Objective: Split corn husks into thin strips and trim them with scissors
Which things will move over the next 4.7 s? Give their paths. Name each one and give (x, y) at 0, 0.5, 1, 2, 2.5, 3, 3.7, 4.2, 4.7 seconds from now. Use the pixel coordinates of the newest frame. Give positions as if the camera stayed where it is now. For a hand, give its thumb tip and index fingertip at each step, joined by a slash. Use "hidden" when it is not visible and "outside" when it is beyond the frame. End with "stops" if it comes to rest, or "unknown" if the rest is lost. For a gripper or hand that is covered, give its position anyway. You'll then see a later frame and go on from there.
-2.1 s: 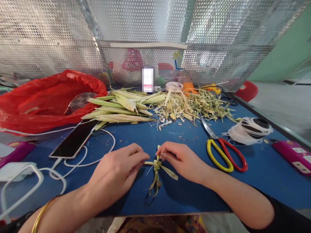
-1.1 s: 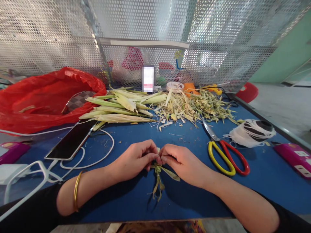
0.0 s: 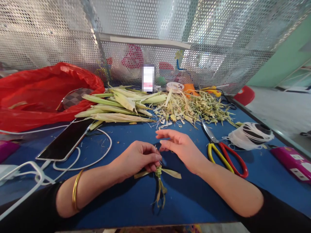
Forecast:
knotted corn husk figure: (158, 172) (158, 167) (157, 165) (157, 166) (157, 166) (155, 164) (159, 161) (155, 159) (154, 159)
left hand: (164, 157)/(159, 161) (162, 152)/(159, 157) (162, 150)/(159, 154) (160, 162)/(160, 162) (155, 157)/(158, 158) (155, 155)/(158, 154) (155, 152)/(159, 153) (150, 144)/(149, 149) (147, 143)/(146, 148)
right hand: (161, 142)/(157, 134) (159, 159)/(162, 162) (163, 153)/(163, 157) (166, 148)/(157, 140) (164, 154)/(155, 147) (160, 153)/(155, 149) (161, 151)/(161, 154) (171, 157)/(169, 162) (162, 159)/(166, 165)

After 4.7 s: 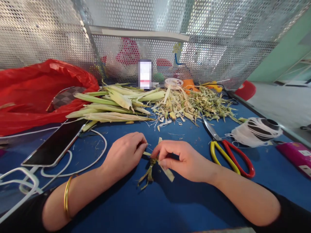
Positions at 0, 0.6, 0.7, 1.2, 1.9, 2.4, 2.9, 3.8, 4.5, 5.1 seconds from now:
knotted corn husk figure: (153, 161) (151, 162) (151, 162) (151, 161) (161, 146) (165, 141) (164, 143) (152, 146) (156, 149) (156, 147)
left hand: (145, 144)/(144, 149) (153, 144)/(149, 152) (152, 145)/(149, 153) (153, 145)/(149, 152) (154, 128)/(148, 125) (171, 144)/(171, 139) (165, 142)/(167, 140) (161, 142)/(158, 147) (158, 145)/(163, 150) (164, 145)/(162, 151)
right hand: (161, 161)/(166, 168) (159, 159)/(164, 164) (159, 159)/(165, 165) (159, 159)/(163, 163) (168, 138)/(170, 143) (171, 138)/(173, 142) (173, 135)/(176, 139) (182, 129)/(183, 126) (226, 156)/(224, 144) (229, 154)/(227, 137)

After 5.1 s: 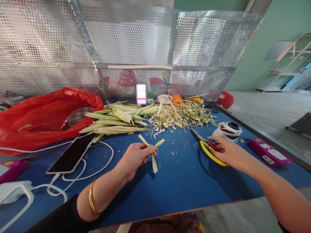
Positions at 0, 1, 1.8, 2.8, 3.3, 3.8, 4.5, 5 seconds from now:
knotted corn husk figure: (153, 150) (157, 136) (171, 133) (175, 118) (171, 116) (166, 121) (170, 122) (162, 120)
red and yellow scissors: (207, 144) (195, 168) (198, 159) (195, 126) (191, 113) (184, 119) (181, 124) (182, 123)
left hand: (158, 147)/(157, 153) (160, 132)/(157, 133) (175, 130)/(170, 133) (178, 113)/(178, 115) (174, 119)/(169, 116) (164, 126)/(163, 112) (169, 122)/(167, 126) (164, 118)/(163, 119)
right hand: (211, 152)/(209, 139) (209, 168)/(187, 172) (190, 157)/(187, 154) (189, 127)/(192, 131) (184, 115)/(185, 109) (179, 119)/(178, 116) (174, 126)/(176, 117) (176, 124)/(176, 115)

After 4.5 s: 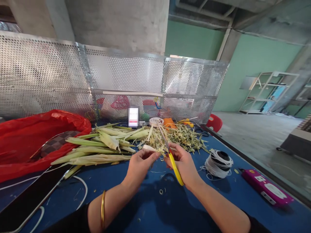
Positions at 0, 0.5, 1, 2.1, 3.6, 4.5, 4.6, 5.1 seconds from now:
knotted corn husk figure: (159, 152) (152, 149) (141, 138) (144, 146) (145, 143) (147, 146) (147, 147) (148, 148)
red and yellow scissors: (171, 155) (173, 153) (175, 161) (171, 167) (170, 166) (175, 165) stops
left hand: (159, 153)/(156, 157) (154, 148)/(153, 149) (138, 137)/(137, 137) (146, 145)/(143, 144) (143, 142)/(143, 143) (152, 152)/(154, 155) (153, 154)/(152, 159) (152, 155)/(152, 161)
right hand: (163, 159)/(166, 147) (165, 156)/(167, 144) (171, 168)/(168, 152) (165, 173)/(164, 160) (166, 170)/(163, 164) (169, 174)/(167, 156) (169, 173)/(167, 157) (171, 173)/(168, 166)

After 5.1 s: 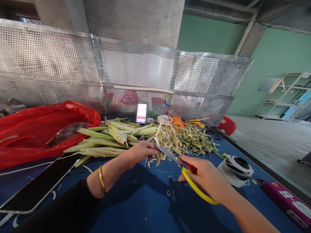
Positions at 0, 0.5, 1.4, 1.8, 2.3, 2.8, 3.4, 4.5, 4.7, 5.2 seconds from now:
knotted corn husk figure: (157, 145) (157, 142) (165, 149) (166, 150) (163, 150) (164, 152) (167, 153) (195, 135) hidden hidden
red and yellow scissors: (185, 168) (188, 159) (173, 183) (173, 183) (173, 183) (173, 183) (173, 183) (173, 183) (173, 183) (171, 187)
left hand: (161, 153)/(161, 159) (159, 146)/(159, 141) (169, 150)/(164, 148) (169, 152)/(165, 152) (165, 148)/(161, 149) (167, 149)/(162, 151) (168, 149)/(164, 151) (165, 150)/(162, 150) (163, 149)/(161, 149) (174, 164)/(174, 163)
right hand: (181, 174)/(177, 166) (185, 163)/(187, 154) (167, 159)/(167, 159) (163, 157)/(164, 164) (174, 151)/(168, 161) (170, 161)/(173, 167) (164, 164)/(169, 173) (192, 134)/(191, 135) (180, 157)/(181, 160) (174, 169)/(176, 172)

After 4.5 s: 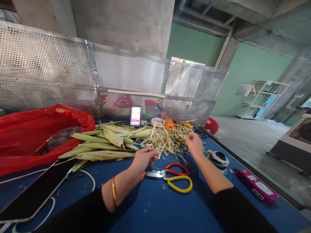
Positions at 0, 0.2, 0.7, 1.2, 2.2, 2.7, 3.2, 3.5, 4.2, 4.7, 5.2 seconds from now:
red and yellow scissors: (169, 175) (169, 175) (167, 181) (165, 184) (183, 167) stops
broad pale green corn husk: (113, 138) (113, 138) (113, 138) (113, 138) (113, 138) (111, 136) (131, 172) (136, 174) (140, 177) (141, 173) (138, 169)
left hand: (160, 150)/(157, 150) (158, 149)/(156, 149) (168, 161)/(168, 160) (172, 170)/(172, 170) (117, 127)/(113, 131) (115, 135)/(113, 134) (136, 165)/(133, 168) (140, 166)/(140, 174) (144, 177)/(136, 180) (143, 174)/(137, 176) (141, 169)/(139, 170)
right hand: (182, 134)/(182, 135) (173, 155)/(174, 157) (168, 166)/(170, 169) (174, 178)/(166, 171) (187, 168)/(184, 161) (183, 166)/(181, 163) (136, 155)/(137, 159) (140, 161)/(144, 165) (147, 154)/(149, 154) (163, 139)/(160, 139) (171, 138)/(166, 138)

